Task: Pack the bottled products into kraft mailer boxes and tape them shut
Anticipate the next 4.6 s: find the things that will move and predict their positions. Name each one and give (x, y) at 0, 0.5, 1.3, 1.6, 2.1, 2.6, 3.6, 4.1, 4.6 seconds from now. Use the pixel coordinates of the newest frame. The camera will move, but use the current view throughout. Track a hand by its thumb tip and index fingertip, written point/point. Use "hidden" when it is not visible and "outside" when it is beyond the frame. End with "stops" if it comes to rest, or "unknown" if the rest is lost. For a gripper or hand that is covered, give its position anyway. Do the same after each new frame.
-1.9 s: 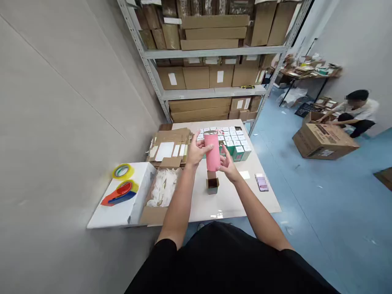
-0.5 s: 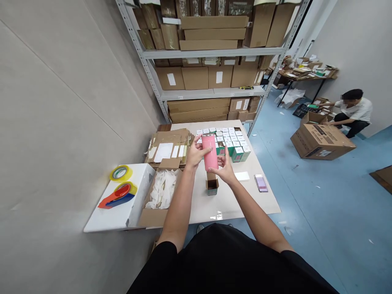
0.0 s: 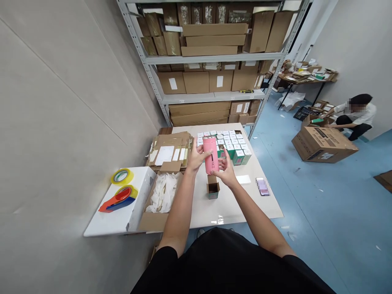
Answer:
pink tumbler bottle: (211, 155) (212, 157) (213, 157) (213, 159) (213, 157) (213, 158) (212, 178) (214, 188) hidden
left hand: (212, 150)/(196, 135) (214, 151)/(198, 135) (214, 150)/(202, 135) (216, 154)/(202, 137) (217, 153)/(198, 136) (214, 153)/(198, 138) (213, 177)/(210, 168) (216, 193)/(215, 182) (210, 185)/(207, 180)
right hand: (210, 171)/(226, 148) (211, 172)/(224, 150) (213, 170)/(225, 149) (213, 171)/(226, 150) (211, 171)/(226, 150) (212, 172)/(225, 151) (218, 189)/(219, 186) (217, 185)/(219, 191) (219, 187)/(219, 186)

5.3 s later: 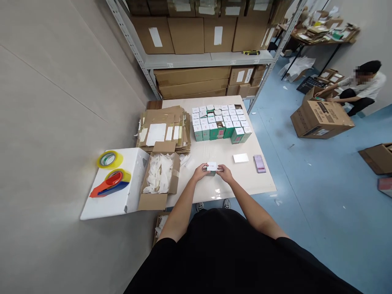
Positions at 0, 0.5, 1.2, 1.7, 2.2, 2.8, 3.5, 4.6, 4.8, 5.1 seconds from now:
small green and white product box: (212, 168) (211, 168) (211, 167) (212, 168) (203, 159) stops
orange and blue tape dispenser: (112, 182) (112, 182) (112, 182) (112, 182) (112, 182) (112, 182) (112, 182) (118, 181) (139, 170) (191, 158)
left hand: (210, 172)/(209, 167) (209, 169)/(209, 165) (209, 170)/(210, 167) (209, 170)/(209, 167) (200, 164)/(198, 157) (197, 158)/(194, 148) (160, 179)/(153, 171) (74, 221)/(73, 215) (92, 202)/(90, 197) (155, 168)/(153, 163)
right hand: (216, 172)/(216, 167) (216, 169)/(213, 169) (215, 170)/(214, 170) (216, 170)/(215, 169) (206, 162)/(206, 157) (208, 156)/(208, 149) (169, 169)/(165, 159) (122, 188)/(123, 182) (141, 179)/(142, 172) (190, 164)/(192, 159)

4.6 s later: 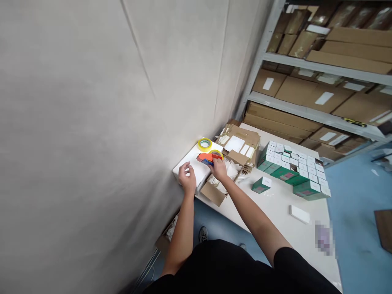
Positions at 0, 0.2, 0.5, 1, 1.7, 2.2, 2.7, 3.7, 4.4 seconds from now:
orange and blue tape dispenser: (209, 158) (231, 161) (272, 177) (306, 221) (308, 244) stops
kraft mailer box with white labels: (239, 145) (239, 145) (239, 145) (239, 145) (239, 145) (239, 145) (239, 145) (237, 140) (270, 128)
left hand: (190, 166)/(189, 162) (207, 162)/(205, 158) (253, 167)/(251, 163) (297, 190)/(298, 186) (307, 191)/(307, 186) (279, 173)/(280, 165) (245, 146)/(246, 139) (228, 139)/(228, 138) (256, 134)/(254, 132)
right hand: (209, 165)/(210, 161) (228, 168)/(230, 163) (268, 182)/(270, 179) (301, 225)/(302, 221) (316, 220)/(316, 214) (287, 179)/(287, 170) (253, 150)/(255, 143) (238, 152)/(239, 149) (272, 143)/(276, 140)

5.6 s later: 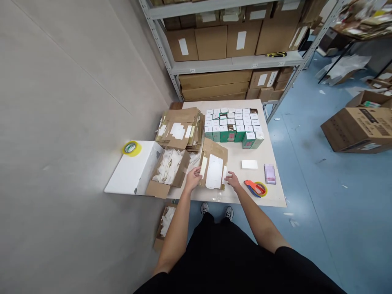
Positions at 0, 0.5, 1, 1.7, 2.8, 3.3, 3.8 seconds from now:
kraft mailer box with white labels: (214, 167) (219, 168) (223, 178) (220, 174) (215, 175) stops
left hand: (202, 176)/(202, 167) (223, 179)/(219, 173) (217, 163)/(210, 154) (210, 174)/(202, 167) (204, 182)/(204, 178) (202, 179)/(199, 172) (204, 177)/(203, 161)
right hand: (225, 179)/(227, 173) (222, 188)/(223, 182) (233, 190)/(235, 188) unknown

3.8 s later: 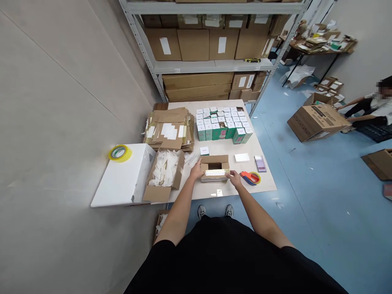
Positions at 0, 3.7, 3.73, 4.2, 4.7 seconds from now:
orange and blue tape dispenser: (251, 177) (249, 176) (249, 176) (244, 171) (218, 173)
kraft mailer box with white labels: (215, 169) (213, 176) stops
left hand: (205, 173)/(201, 159) (203, 173)/(200, 175) stops
right hand: (226, 174)/(228, 172) (246, 181)/(246, 177) (246, 181)/(247, 177) (243, 174)/(244, 171) (218, 179)/(218, 173)

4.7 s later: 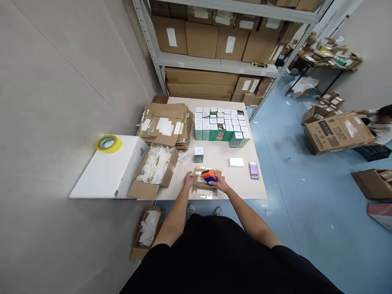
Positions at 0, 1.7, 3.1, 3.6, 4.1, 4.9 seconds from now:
orange and blue tape dispenser: (209, 176) hidden (208, 176) (208, 176) (209, 176) (239, 181)

